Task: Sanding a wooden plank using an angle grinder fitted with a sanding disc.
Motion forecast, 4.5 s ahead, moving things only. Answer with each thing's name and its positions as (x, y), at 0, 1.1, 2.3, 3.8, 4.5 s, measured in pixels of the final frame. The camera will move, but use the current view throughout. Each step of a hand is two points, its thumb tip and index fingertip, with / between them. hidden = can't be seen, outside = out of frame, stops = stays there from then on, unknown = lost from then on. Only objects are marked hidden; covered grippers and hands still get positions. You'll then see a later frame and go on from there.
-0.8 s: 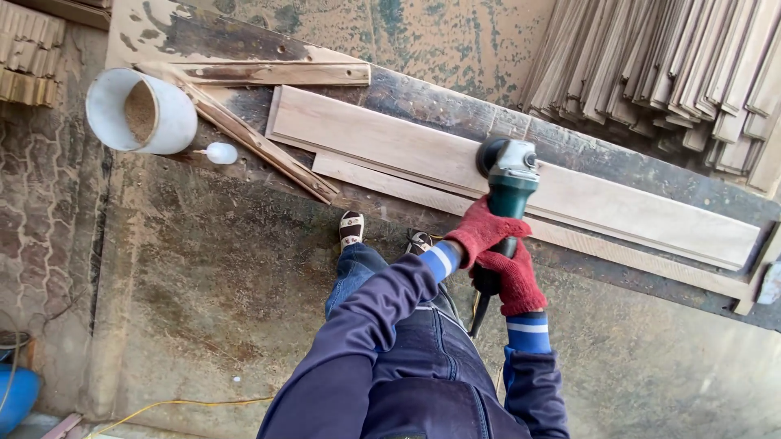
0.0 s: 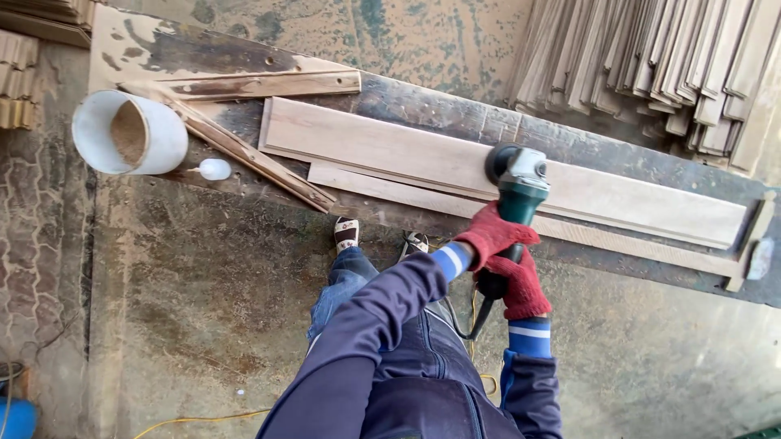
green angle grinder with sanding disc: (517, 204) (496, 212) (543, 217) (463, 209) (538, 235)
left hand: (535, 241)/(517, 214) (515, 248)/(499, 222) (556, 253)/(537, 225) (488, 239)/(473, 218) (554, 273)/(532, 246)
right hand: (480, 263)/(497, 248) (462, 279)/(477, 263) (501, 274)/(516, 258) (440, 275)/(456, 255) (496, 291)/(512, 275)

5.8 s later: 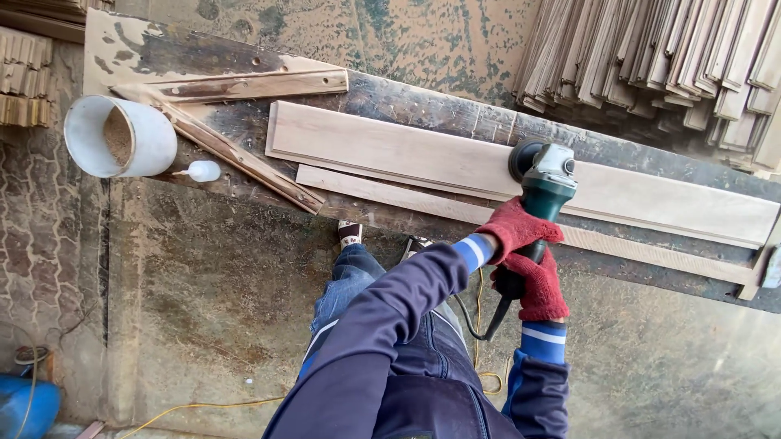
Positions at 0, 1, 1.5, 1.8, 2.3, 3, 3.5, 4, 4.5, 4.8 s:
green angle grinder with sanding disc: (543, 200) (502, 208) (576, 287) (573, 281) (508, 230) (413, 195) (466, 200) (476, 199) (349, 173) (364, 171)
wide pale wooden plank: (520, 174) (520, 174) (530, 180) (533, 183) (493, 178) (509, 181) stops
left hand: (559, 239)/(540, 213) (439, 232)/(456, 213) (521, 166)/(517, 142) (519, 178)/(523, 141) (286, 159)/(271, 150) (444, 214)/(431, 203) (487, 227)/(475, 210) (498, 227)/(484, 212) (380, 186)/(372, 179) (396, 183)/(389, 179)
right hand: (501, 260)/(517, 251) (455, 274)/(474, 243) (515, 333)/(537, 307) (514, 331)/(534, 303) (472, 303)/(472, 266) (395, 267)/(413, 236) (438, 270)/(457, 247) (443, 266)/(461, 248) (339, 248)/(357, 216) (357, 245)/(375, 214)

